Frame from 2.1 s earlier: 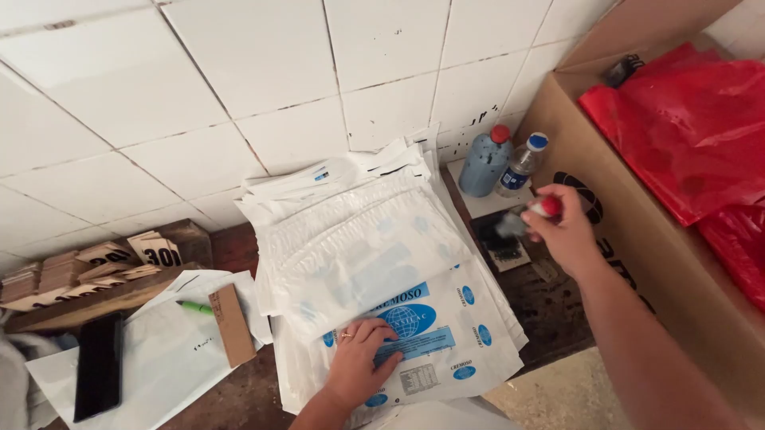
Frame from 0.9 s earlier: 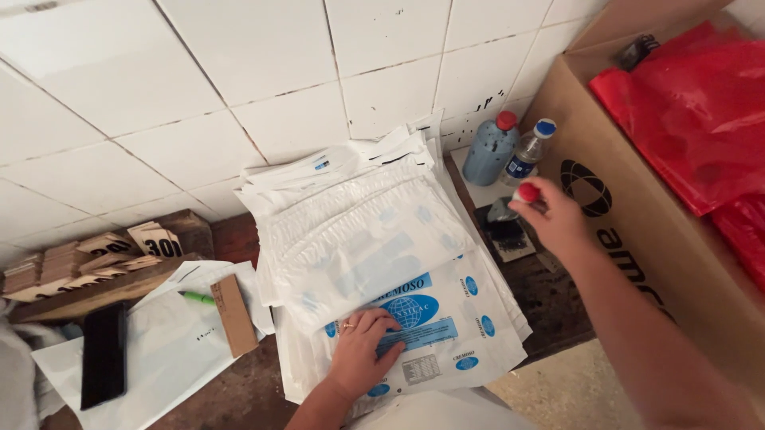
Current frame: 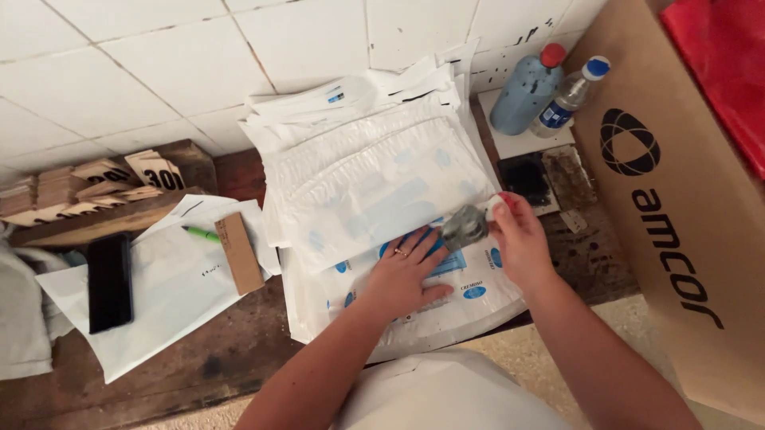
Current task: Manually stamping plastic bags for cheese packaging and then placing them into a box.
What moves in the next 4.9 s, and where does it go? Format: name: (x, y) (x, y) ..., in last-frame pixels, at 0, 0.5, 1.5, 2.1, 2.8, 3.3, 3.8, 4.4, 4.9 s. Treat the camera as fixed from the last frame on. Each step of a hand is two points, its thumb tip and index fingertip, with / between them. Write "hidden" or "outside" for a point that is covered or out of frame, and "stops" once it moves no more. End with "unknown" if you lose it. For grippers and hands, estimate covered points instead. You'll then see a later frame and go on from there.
hand stamp with red knob: (473, 221) (469, 253) (457, 259) (456, 265) (577, 254) (603, 261) (602, 265) (545, 276) (464, 273)
white plastic bags with blue print: (409, 257) (409, 257) (409, 257) (409, 257) (409, 257) (419, 268) (424, 254) stops
left hand: (451, 291)/(446, 247) (449, 299)/(447, 248) (448, 301)/(450, 246) (448, 302)/(450, 247) (447, 302)/(440, 250) (411, 338)/(413, 334) (370, 311)/(391, 307) (387, 326)/(414, 303) (396, 319)/(407, 291)
right hand: (496, 202)/(495, 196) (493, 232)/(488, 224) (447, 273)/(454, 242) (446, 276)/(453, 249) (610, 253)/(618, 234) (640, 259)/(648, 245) (638, 265)/(643, 247) (560, 282)/(571, 252) (454, 285)/(462, 254)

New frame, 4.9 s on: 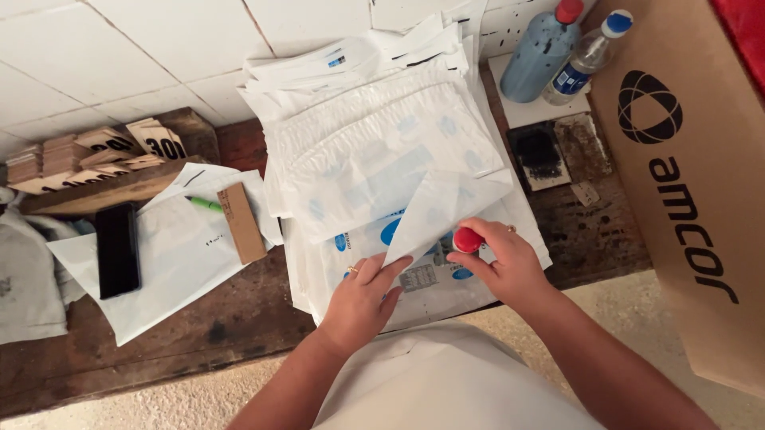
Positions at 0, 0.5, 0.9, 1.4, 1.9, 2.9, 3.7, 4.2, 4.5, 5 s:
hand stamp with red knob: (464, 241) (458, 241) (459, 241) (454, 248) (538, 222) (458, 258) (571, 251) (455, 265) (488, 226) (562, 254)
white plastic bags with blue print: (422, 221) (422, 221) (423, 221) (422, 218) (433, 232) (419, 226) (421, 230) (427, 232) (420, 232) (417, 226)
left hand: (395, 288)/(406, 260) (395, 288)/(406, 260) (395, 287)/(407, 259) (394, 287)/(407, 259) (406, 311)/(403, 304) (401, 282)/(399, 276) (399, 278)/(396, 277) (406, 305)/(415, 292) (404, 313)/(405, 296) (398, 279)/(394, 281)
right hand: (453, 254)/(462, 223) (447, 255)/(455, 224) (448, 256)/(455, 224) (444, 261)/(451, 232) (557, 216)/(569, 195) (450, 271)/(460, 246) (597, 250)/(598, 223) (445, 272)/(455, 257) (487, 232)/(493, 204) (584, 261)/(584, 225)

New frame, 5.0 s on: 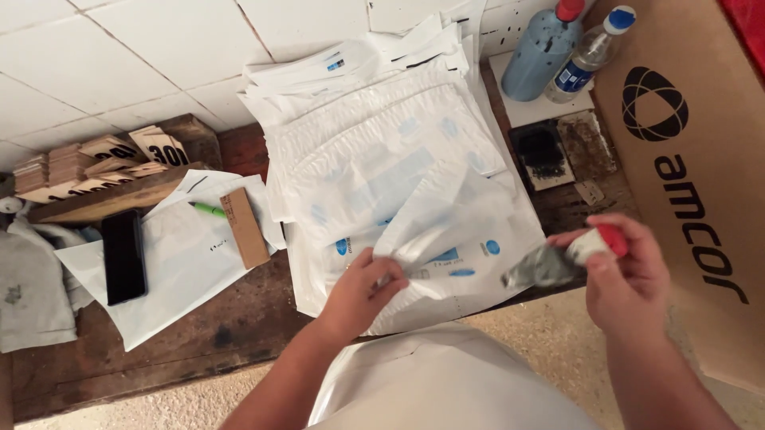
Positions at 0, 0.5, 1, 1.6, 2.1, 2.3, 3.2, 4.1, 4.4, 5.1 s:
hand stamp with red knob: (567, 257) (475, 222) (498, 184) (460, 231) (538, 199) (599, 135) (576, 113) (537, 218) (490, 230) (510, 206)
white plastic bags with blue print: (420, 229) (414, 219) (427, 221) (412, 213) (423, 206) (406, 183) (409, 219) (413, 225) (411, 217) (416, 221)
left hand: (401, 282)/(397, 285) (386, 252)/(376, 256) (405, 294)/(424, 251) (414, 276)/(404, 239) (385, 258)/(418, 241) (386, 158)/(398, 159) (388, 286)/(388, 276) (378, 251)/(382, 254) (365, 237)/(371, 239) (371, 268)/(410, 263)
right hand: (589, 264)/(589, 227) (467, 233)/(475, 204) (489, 196)/(492, 171) (464, 234)/(459, 209) (552, 199)/(550, 166) (611, 132)/(627, 105) (580, 114)/(597, 93) (555, 221)/(564, 189) (491, 240)/(500, 209) (527, 203)/(530, 178)

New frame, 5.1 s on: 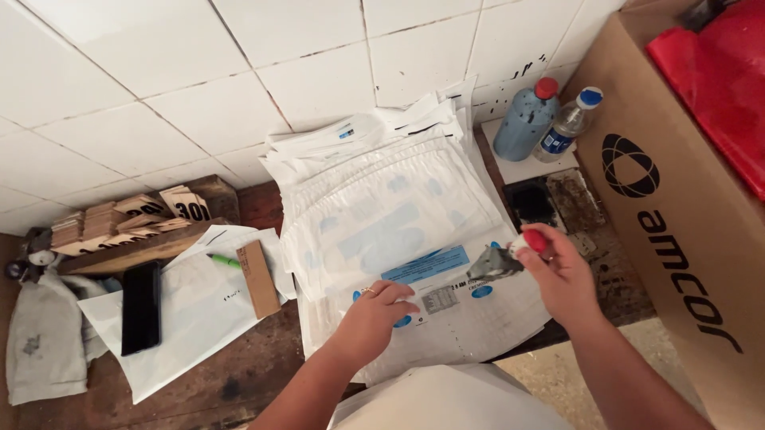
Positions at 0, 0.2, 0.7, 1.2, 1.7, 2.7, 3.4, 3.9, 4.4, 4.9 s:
hand stamp with red knob: (507, 256) (528, 260) (544, 256) (540, 273) (476, 280) (524, 258) (475, 284) (507, 273) (537, 267) (482, 287)
white plastic bags with blue print: (420, 270) (417, 270) (419, 269) (421, 275) (408, 256) (434, 267) (431, 264) (436, 274) stops
left hand: (377, 316)/(415, 311) (392, 311)/(413, 300) (408, 338)/(417, 308) (411, 290)/(406, 300) (394, 254)/(389, 256) (430, 332)/(427, 314) (421, 297)/(417, 295) (445, 347)/(453, 335) (437, 318)/(435, 314) (444, 342)/(451, 333)
right hand: (522, 253)/(524, 230) (552, 254)/(548, 234) (568, 252)/(566, 232) (561, 276)/(558, 245) (472, 289)/(478, 260) (540, 260)/(546, 234) (468, 293)/(473, 267) (533, 248)/(513, 238) (569, 246)/(545, 231) (474, 298)/(479, 268)

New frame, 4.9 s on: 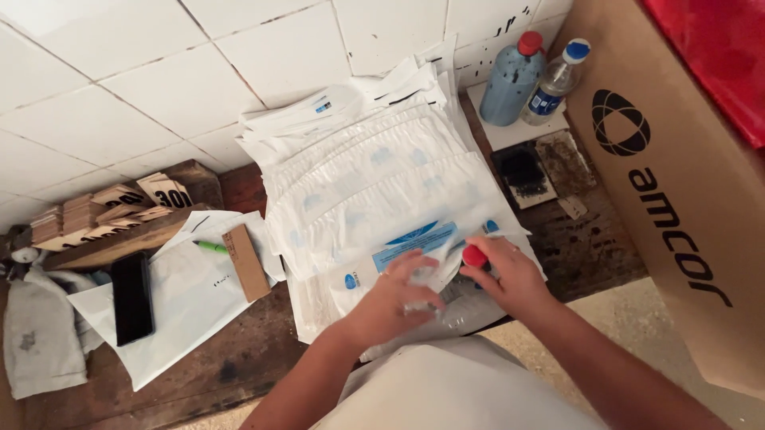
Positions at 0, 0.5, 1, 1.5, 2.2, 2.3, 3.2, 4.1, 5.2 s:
hand stamp with red knob: (472, 258) (552, 244) (479, 260) (497, 234) (591, 241) (590, 241) (560, 158) (496, 177) (526, 206)
white plastic bags with blue print: (420, 252) (424, 252) (428, 248) (424, 256) (422, 257) (422, 256) (414, 230) (405, 241) (410, 242)
left hand: (435, 315)/(441, 306) (422, 291)/(422, 287) (418, 279)/(414, 278) (428, 314)/(426, 317) (429, 338)/(423, 318) (429, 323)/(422, 316) (398, 239)/(406, 221) (412, 303)/(412, 276) (416, 281)/(421, 272)
right hand: (465, 269)/(468, 239) (578, 237)/(571, 212) (474, 274)/(479, 247) (518, 218)/(512, 203) (630, 226)/(618, 212) (630, 226)/(616, 211) (564, 164)/(575, 138) (507, 176)/(515, 150) (546, 206)/(551, 177)

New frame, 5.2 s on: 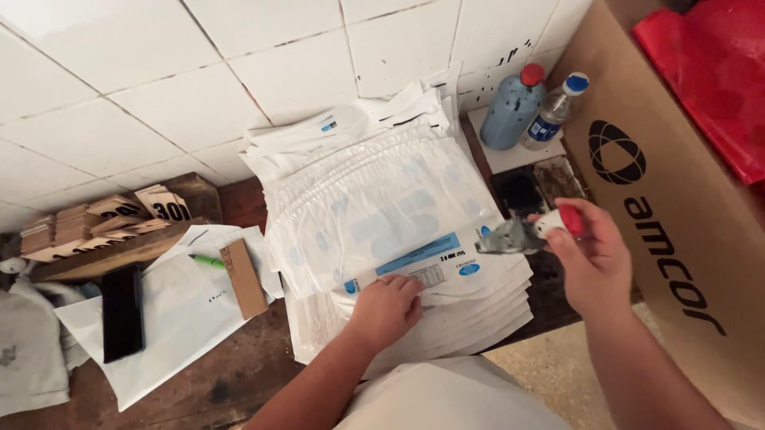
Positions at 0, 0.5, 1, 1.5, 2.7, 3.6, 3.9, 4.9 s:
hand stamp with red knob: (531, 232) (488, 263) (502, 235) (500, 279) (473, 280) (474, 288) (466, 265) (466, 285)
white plastic bags with blue print: (410, 259) (415, 259) (411, 256) (418, 257) (432, 256) (428, 247) (419, 258) (421, 262)
left hand: (415, 300)/(420, 290) (390, 276)/(396, 265) (422, 316)/(421, 294) (412, 282)/(408, 279) (421, 299)/(421, 288) (411, 273)/(402, 271) (420, 350)/(440, 323) (429, 343)/(426, 337)
right hand: (551, 234)/(557, 205) (489, 275)/(500, 244) (514, 242)/(524, 212) (505, 293)/(512, 259) (463, 290)/(471, 262) (470, 300)/(478, 273) (458, 276)/(466, 248) (455, 298)/(459, 275)

